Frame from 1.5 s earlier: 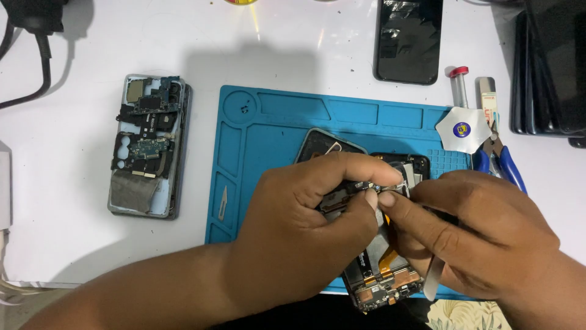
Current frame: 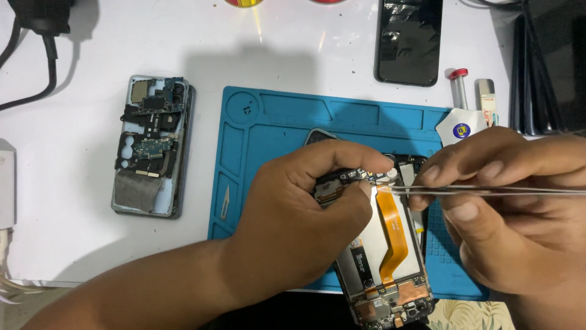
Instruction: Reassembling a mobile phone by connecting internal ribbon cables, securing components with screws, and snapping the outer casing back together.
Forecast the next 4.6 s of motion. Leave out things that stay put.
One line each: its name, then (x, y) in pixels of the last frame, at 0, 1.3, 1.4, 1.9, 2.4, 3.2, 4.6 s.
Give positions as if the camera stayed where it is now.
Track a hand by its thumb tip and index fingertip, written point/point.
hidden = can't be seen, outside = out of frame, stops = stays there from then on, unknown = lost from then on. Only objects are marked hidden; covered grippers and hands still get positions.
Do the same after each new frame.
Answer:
left hand: (362, 187)/(386, 170) (367, 194)/(390, 176) stops
right hand: (461, 200)/(500, 178) (447, 198)/(473, 179) (447, 195)/(475, 179) (446, 197)/(475, 182) (448, 191)/(476, 178) (456, 194)/(485, 178) (450, 195)/(474, 185)

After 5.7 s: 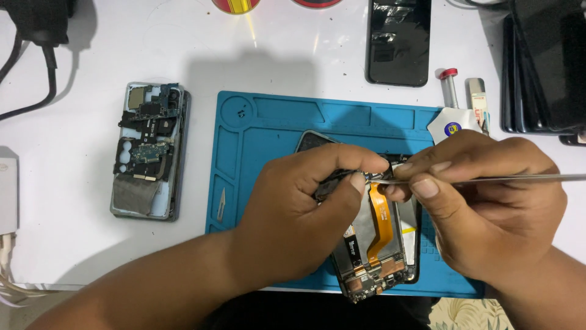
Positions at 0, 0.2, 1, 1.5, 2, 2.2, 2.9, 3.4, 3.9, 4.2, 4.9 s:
phone chassis with orange ribbon cable: (364, 234) (367, 232) (365, 236) (340, 197) (342, 98) (307, 118) (270, 38) (281, 50) (286, 53) stops
metal tweezers: (481, 180) (511, 157) (411, 156) (418, 131) (451, 137) (418, 166) (390, 188) (315, 197) (411, 163) (382, 184) (372, 182)
small black speaker module: hidden hidden hidden hidden hidden hidden (294, 196) (294, 195) (389, 179) (373, 193) (371, 191)
left hand: (356, 178)/(381, 168) (349, 168)/(377, 163) (352, 166)/(356, 140) (313, 117)/(324, 116) (391, 196)/(396, 133) (383, 179)/(394, 158) (288, 99)/(292, 79) (291, 109)/(303, 86) (297, 109)/(304, 80) (302, 112)/(310, 85) (303, 110)/(311, 83)
right hand: (419, 179)/(443, 171) (488, 148)/(488, 130) (381, 166)/(389, 181) (405, 143)/(415, 159) (422, 143)/(416, 179) (390, 173)/(386, 184) (346, 190)/(343, 180) (311, 206)/(300, 180) (399, 191)/(400, 176) (382, 194)/(374, 183) (385, 181)/(380, 169)

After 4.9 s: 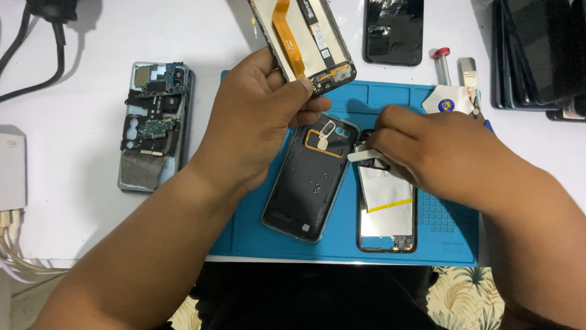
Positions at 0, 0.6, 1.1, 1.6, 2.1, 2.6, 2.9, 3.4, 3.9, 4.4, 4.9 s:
phone chassis with orange ribbon cable: (295, 26) (298, 29) (300, 32) (299, 31) (342, 51) (324, 28) (347, 42) (360, 51) (359, 49) (356, 47) (354, 44)
metal tweezers: (371, 155) (399, 112) (408, 143) (375, 160) (405, 111) (396, 163) (452, 153) (462, 131) (495, 95) (496, 103) (483, 122)
small black speaker module: (371, 162) (375, 161) (375, 161) (372, 164) (373, 162) (382, 169) (409, 146) (393, 135) (428, 99) (416, 121) (399, 129)
left hand: (307, 78)/(314, 56) (308, 79)/(315, 58) (309, 81)/(316, 58) (310, 82)/(317, 62) (314, 88)/(321, 65) (332, 92)/(335, 64) (348, 110)/(354, 77) (351, 127)/(365, 92) (354, 123)/(365, 87) (352, 119)/(359, 83) (352, 119)/(360, 85)
right hand: (384, 154)/(378, 142) (404, 117)/(387, 109) (399, 160)/(393, 153) (391, 165)/(383, 149) (409, 121)/(396, 109) (397, 180)/(395, 165) (412, 169)/(430, 150) (407, 157)/(420, 128) (434, 109)/(468, 89) (419, 130)/(448, 116) (418, 126)/(422, 110)

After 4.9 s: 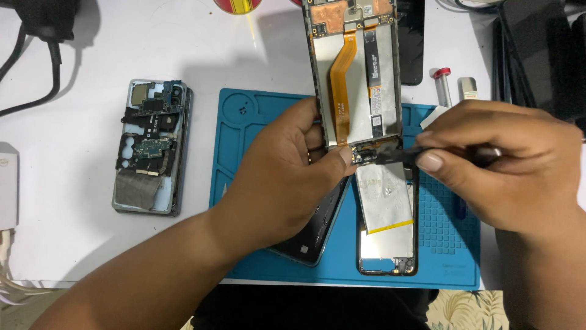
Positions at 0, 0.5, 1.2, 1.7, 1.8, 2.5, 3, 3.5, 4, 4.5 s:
phone chassis with orange ribbon cable: (353, 73) (358, 79) (361, 83) (360, 82) (361, 82) (368, 75) (358, 72) (357, 74) (361, 74) (356, 71)
metal tweezers: (485, 154) (454, 141) (463, 123) (450, 138) (450, 138) (458, 137) (453, 138) (439, 145) (451, 142) (445, 166)
small black speaker module: (398, 156) (378, 154) (387, 153) (380, 157) (379, 157) (381, 154) (379, 152) (373, 157) (380, 158) (386, 156)
left hand: (351, 149)/(359, 112) (353, 153)/(364, 115) (358, 154)/(368, 119) (357, 156)/(369, 121) (356, 157)/(371, 122) (352, 158)/(363, 129) (353, 157)/(361, 124) (353, 159)/(356, 135) (356, 162)/(355, 136) (356, 158)/(359, 117)
right hand: (418, 154)/(422, 139) (401, 151)/(405, 139) (411, 139)/(412, 137) (402, 148)/(405, 140) (401, 148)/(405, 142) (403, 148)/(408, 139) (400, 146)/(405, 133) (391, 153)/(420, 142) (403, 157)/(417, 123) (393, 168)/(417, 141)

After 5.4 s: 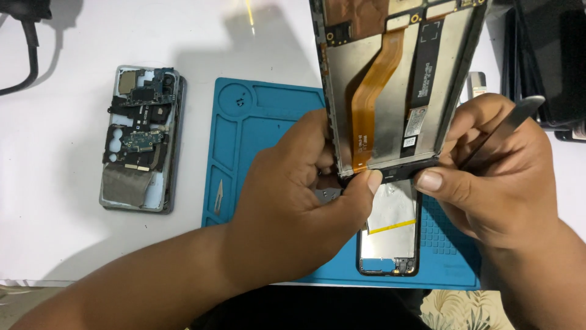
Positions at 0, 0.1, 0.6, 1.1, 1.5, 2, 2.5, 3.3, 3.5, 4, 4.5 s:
phone chassis with orange ribbon cable: (394, 78) (391, 76) (369, 65) (377, 59) (377, 62) (378, 69) (380, 71) (384, 74) (388, 76) (376, 78) (371, 76)
metal tweezers: (499, 136) (500, 138) (520, 151) (499, 154) (493, 151) (499, 121) (464, 120) (461, 123) (457, 126) (461, 125) (482, 122)
small black speaker module: (403, 171) (401, 171) (397, 162) (393, 162) (391, 160) (391, 166) stops
left hand: (371, 179)/(354, 162) (370, 176)/(360, 152) (376, 169)/(363, 103) (371, 168)/(359, 115) (368, 166)/(359, 119) (371, 170)/(360, 124) (374, 173)/(357, 113) (374, 177)/(362, 116) (373, 180)/(357, 121) (372, 176)/(353, 120) (375, 176)/(360, 121)
right hand: (421, 177)/(450, 139) (419, 176)/(451, 140) (462, 155)/(453, 158) (577, 156)/(532, 139) (570, 158)/(514, 137) (532, 93)/(486, 107) (496, 87)/(453, 105) (475, 105)/(442, 108) (470, 102)/(435, 110) (477, 100)/(439, 102) (446, 137)/(443, 122)

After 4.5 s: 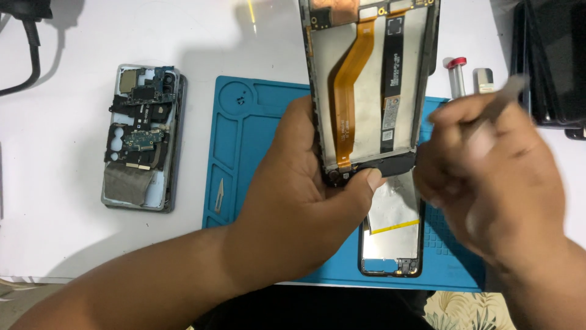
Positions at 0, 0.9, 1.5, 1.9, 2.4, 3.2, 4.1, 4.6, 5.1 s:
phone chassis with orange ribbon cable: (369, 72) (399, 89) (391, 100) (391, 105) (392, 104) (346, 92) (359, 95) stops
metal tweezers: (485, 119) (470, 155) (456, 151) (460, 151) (462, 148) (464, 147) (468, 138) (469, 151) (465, 155)
small black speaker module: (389, 166) (390, 179) (389, 175) hidden hidden (390, 173) (395, 184) (391, 187) (390, 188)
left hand: (374, 175)/(358, 119) (366, 182)/(359, 134) (363, 187)/(352, 153) (368, 184)/(362, 138) (369, 181)/(358, 148) (376, 173)/(343, 114) (382, 182)/(355, 119) (379, 183)/(356, 120) (377, 183)/(357, 120)
right hand: (447, 135)/(445, 119) (407, 172)/(427, 178) (392, 178)/(421, 160) (396, 179)/(424, 156) (394, 176)/(419, 155) (409, 170)/(407, 160) (424, 165)/(423, 175) (408, 166)/(415, 179) (409, 165)/(420, 189)

